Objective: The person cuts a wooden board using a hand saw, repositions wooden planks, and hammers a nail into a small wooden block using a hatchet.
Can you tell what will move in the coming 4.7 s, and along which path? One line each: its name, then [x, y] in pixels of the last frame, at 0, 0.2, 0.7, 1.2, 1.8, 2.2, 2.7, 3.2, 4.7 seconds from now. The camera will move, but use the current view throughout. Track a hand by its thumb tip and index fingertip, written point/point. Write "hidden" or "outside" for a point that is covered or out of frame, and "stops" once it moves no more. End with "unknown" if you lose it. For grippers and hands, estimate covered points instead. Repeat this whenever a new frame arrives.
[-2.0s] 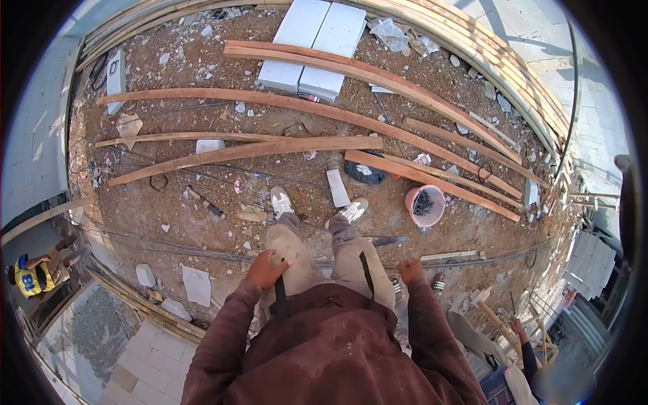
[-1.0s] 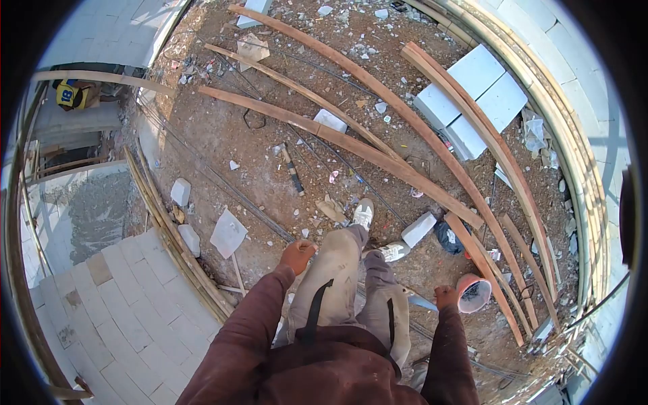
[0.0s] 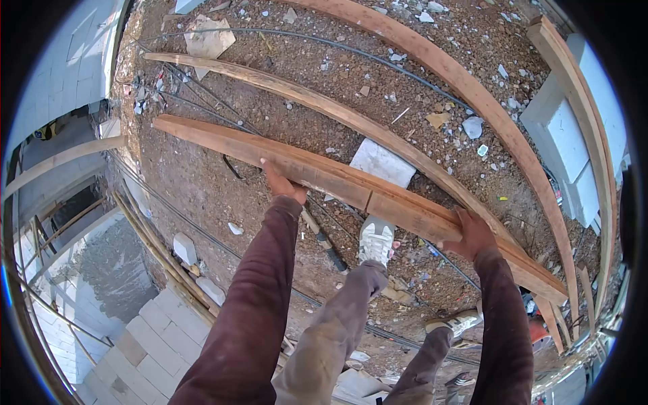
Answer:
long reddish wooden beam: [364, 192] [372, 196] [355, 205] [366, 232] [366, 214] [388, 216] [388, 216] [388, 216] [503, 320]
wooden-handled hatchet: [324, 241] [324, 241] [324, 241] [324, 241] [324, 241] [318, 231] [371, 316] outside [511, 349]
left hand: [259, 160]/[283, 158] [261, 157]/[279, 154] [237, 148]/[259, 144] [250, 142]/[261, 143] [273, 173]/[274, 175] [323, 230]/[312, 233] [345, 318]/[332, 313] outside [503, 327]/[517, 321]
right hand: [440, 247]/[459, 209] [435, 242]/[456, 212] [422, 255]/[451, 223] [399, 261]/[423, 239] [402, 252]/[427, 230] [414, 323]/[431, 303] [448, 402]/[452, 387] outside [504, 352]/[507, 345]

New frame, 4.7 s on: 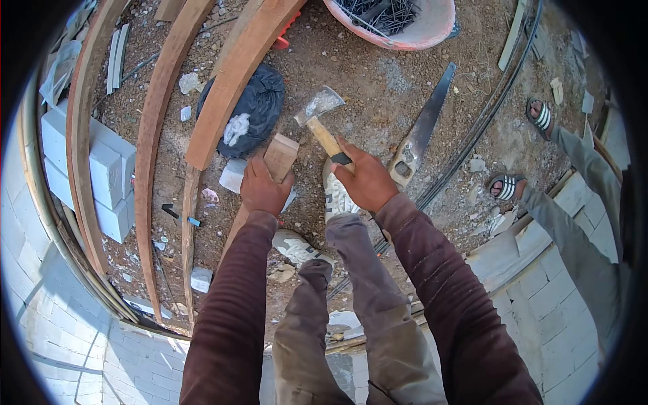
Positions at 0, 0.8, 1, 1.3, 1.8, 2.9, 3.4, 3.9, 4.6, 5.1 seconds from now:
long reddish wooden beam: [241, 221] [239, 224] [233, 232] [237, 228] [209, 291] [248, 236] [248, 236] [248, 236] [230, 241] [257, 201]
wooden-handled hatchet: [330, 143] [350, 127] [350, 127] [350, 127] [350, 127] [366, 119] [307, 194] [303, 197] [289, 141] [312, 243]
dark metal nail: hidden hidden hidden hidden [280, 202] [245, 205] [248, 209] [250, 206] [255, 201] [255, 201]
left hand: [288, 173]/[263, 153] [290, 176]/[262, 154] [291, 175]/[263, 152] [291, 173]/[264, 156] [268, 182]/[240, 168] [255, 206]/[252, 199] [258, 211]/[255, 201] [258, 209]/[254, 202] [264, 209]/[239, 201] [266, 207]/[241, 196]
right hand: [334, 166]/[340, 135] [399, 4]/[401, 4] [404, 1]/[403, 4] outside [281, 199]/[286, 198] [367, 157]/[379, 143] [334, 233]/[336, 214] [326, 239]/[332, 224] [318, 241]/[334, 211] [344, 376]/[373, 340]

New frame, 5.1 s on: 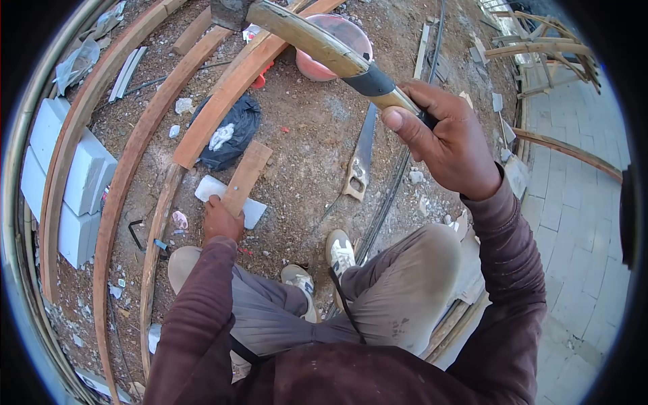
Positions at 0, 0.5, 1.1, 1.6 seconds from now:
wooden-handled hatchet: [329, 56] [351, 131] [321, 149] [311, 135]
right hand: [379, 120]/[382, 105] [359, 173]/[356, 168] [327, 159]/[324, 168] [311, 152]/[304, 158]

